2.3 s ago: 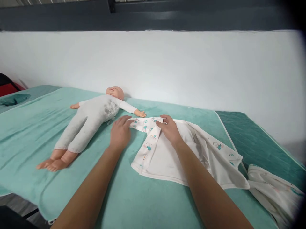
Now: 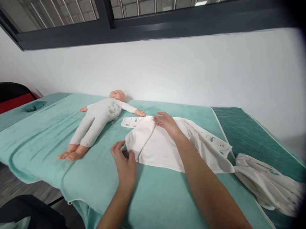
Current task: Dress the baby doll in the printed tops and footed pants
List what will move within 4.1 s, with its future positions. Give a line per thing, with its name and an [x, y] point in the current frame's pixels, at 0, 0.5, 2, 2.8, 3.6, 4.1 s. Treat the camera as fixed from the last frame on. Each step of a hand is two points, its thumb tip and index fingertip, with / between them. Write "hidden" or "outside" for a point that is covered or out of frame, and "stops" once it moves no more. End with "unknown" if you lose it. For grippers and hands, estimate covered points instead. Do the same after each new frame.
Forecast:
white printed baby top: [175, 144] [172, 143] [167, 139] stops
left hand: [130, 149]/[126, 143] [141, 150]/[143, 149] [189, 123]/[183, 119] [191, 126]/[187, 122] [197, 129]/[192, 121] [191, 130]/[188, 120]
right hand: [158, 117]/[156, 114] [176, 124]/[174, 121] [214, 138]/[221, 142] [225, 130]/[230, 131] [228, 131]/[227, 124] [190, 130]/[191, 129]

